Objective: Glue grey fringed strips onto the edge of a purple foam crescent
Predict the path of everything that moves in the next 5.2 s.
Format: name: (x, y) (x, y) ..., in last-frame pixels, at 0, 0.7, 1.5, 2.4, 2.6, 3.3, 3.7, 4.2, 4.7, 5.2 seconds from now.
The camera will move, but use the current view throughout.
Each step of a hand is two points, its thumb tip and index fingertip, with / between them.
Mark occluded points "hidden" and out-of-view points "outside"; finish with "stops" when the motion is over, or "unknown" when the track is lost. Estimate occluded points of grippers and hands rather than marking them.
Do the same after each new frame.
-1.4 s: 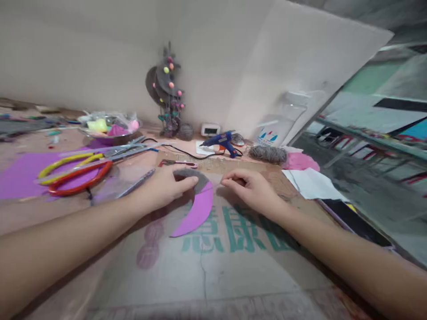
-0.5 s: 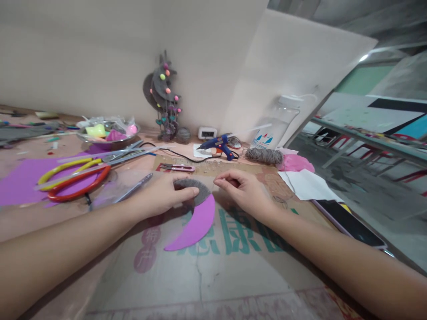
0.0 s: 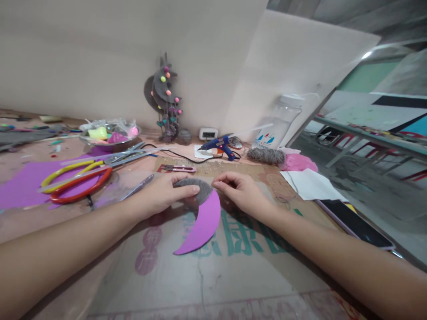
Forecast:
purple foam crescent partly wrapped in grey yarn: (208, 209) (212, 192) (215, 199) (216, 203) (217, 205) (212, 212) (213, 213) (214, 197) (214, 201) (214, 202)
grey yarn strand: (212, 185) hidden hidden (216, 181) (218, 176) (211, 191) (210, 191) (211, 178) (209, 180) (210, 181)
left hand: (200, 188)/(198, 193) (197, 184)/(190, 187) (199, 183)/(188, 197) (201, 187)/(192, 201) (201, 188)/(194, 202) (202, 190)/(196, 204) (204, 191)/(197, 205) (199, 181)/(198, 190) (200, 184)/(198, 194) (200, 186)/(196, 197)

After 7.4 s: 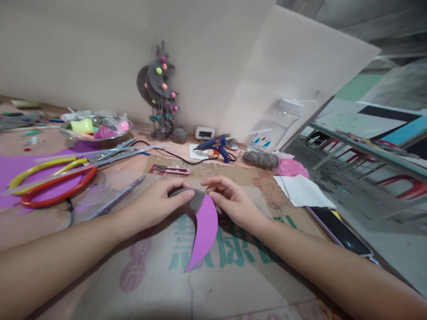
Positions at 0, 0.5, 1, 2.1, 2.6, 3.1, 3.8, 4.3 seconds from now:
purple foam crescent partly wrapped in grey yarn: (206, 213) (206, 216) (207, 209) (205, 219) (204, 204) (206, 209) (207, 207) (202, 190)
left hand: (194, 192)/(192, 202) (196, 195)/(190, 206) (195, 190)/(194, 198) (197, 198)/(192, 208) (193, 185)/(192, 191) (196, 192)/(194, 197) (195, 190)/(191, 196) (187, 176)/(187, 180)
right hand: (207, 193)/(203, 186) (206, 190)/(209, 193) (217, 180)/(218, 182) (205, 194)/(208, 197) (208, 194)/(210, 203) (203, 200)/(206, 206) (209, 201)/(206, 203) (218, 184)/(212, 185)

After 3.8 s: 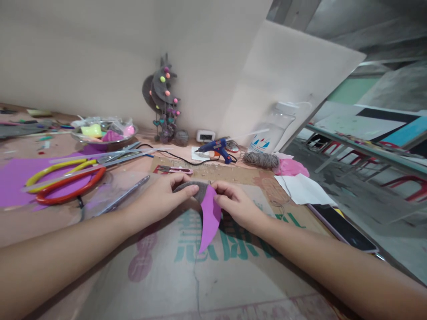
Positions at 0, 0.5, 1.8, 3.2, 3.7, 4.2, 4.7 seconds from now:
purple foam crescent partly wrapped in grey yarn: (209, 203) (205, 187) (203, 191) (192, 164) (194, 166) stops
grey yarn strand: (211, 183) (215, 182) hidden (228, 193) hidden hidden hidden
left hand: (198, 186)/(195, 193) (190, 173)/(190, 178) (192, 175)/(192, 178) (175, 162)/(172, 172) (176, 163)/(173, 174) stops
right hand: (212, 197)/(208, 199) (220, 180)/(214, 182) (206, 196)/(209, 201) (212, 236)/(193, 212) (217, 194)/(206, 190) (210, 202)/(203, 204) (212, 199)/(204, 198)

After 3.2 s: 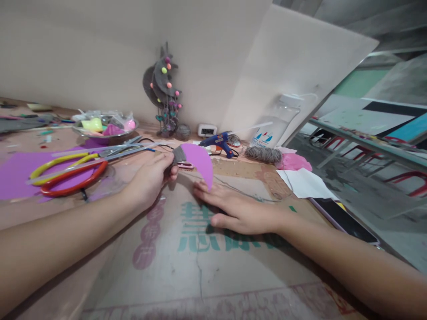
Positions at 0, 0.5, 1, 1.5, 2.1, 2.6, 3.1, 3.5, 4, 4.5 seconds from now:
purple foam crescent partly wrapped in grey yarn: (194, 157) (196, 159) (197, 161) (198, 160) (198, 161) (199, 161) (199, 161) (200, 162) (209, 162) (202, 173)
grey yarn strand: (230, 186) hidden hidden hidden hidden hidden hidden hidden (215, 200) (218, 196)
left hand: (177, 155)/(174, 166) (178, 156)/(175, 168) (179, 156)/(177, 169) (180, 156)/(178, 169) (181, 157)/(178, 169) (181, 158)/(178, 171) (182, 156)/(178, 170) (183, 156)/(179, 171) (186, 152)/(185, 161) (191, 161)/(185, 172)
right hand: (214, 227)/(195, 205) (219, 187)/(208, 183) (212, 195)/(205, 197) (214, 192)/(206, 192) (214, 189)/(207, 189) (217, 189)/(214, 190) (215, 188)/(212, 189) (222, 181)/(215, 182) (221, 172)/(223, 178) (220, 182)/(224, 175)

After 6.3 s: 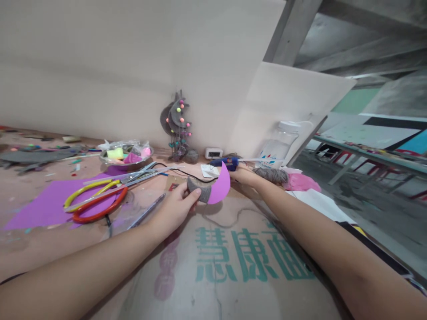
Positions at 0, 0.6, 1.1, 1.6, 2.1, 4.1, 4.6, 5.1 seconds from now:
purple foam crescent partly wrapped in grey yarn: (215, 191) (208, 187) (212, 193) (210, 192) (210, 194) (211, 196) stops
blue hot glue gun: (226, 163) (253, 181) (248, 195) (243, 211) (242, 212) hidden hidden (246, 202)
right hand: (222, 172)/(223, 173) (244, 183)/(239, 191) unknown

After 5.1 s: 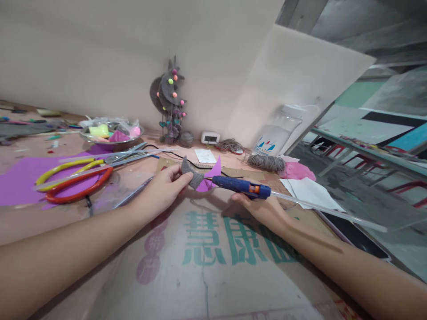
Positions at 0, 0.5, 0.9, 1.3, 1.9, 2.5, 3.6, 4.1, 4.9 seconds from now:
purple foam crescent partly wrapped in grey yarn: (204, 181) (204, 183) (207, 178) (208, 179) (209, 179) (206, 172) (205, 171) (205, 188) (214, 199)
blue hot glue gun: (242, 186) (242, 184) (282, 156) (243, 140) (220, 148) stops
grey yarn strand: hidden hidden (228, 206) (228, 206) (228, 206) (228, 206) (202, 198) (210, 198) (215, 194)
left hand: (194, 174)/(190, 182) (196, 175)/(193, 181) (194, 173)/(189, 183) (194, 173)/(188, 182) (194, 174)/(190, 181) (194, 169)/(187, 176) (196, 170)/(191, 175) (196, 182)/(196, 166) (210, 210)/(207, 194)
right hand: (229, 192)/(231, 193) (229, 189)/(230, 184) (272, 159)/(256, 176) (235, 145)/(238, 150) (225, 159)/(231, 155) (224, 195)/(222, 195) (200, 217)/(203, 199) (215, 198)/(212, 199) (223, 185)/(220, 187)

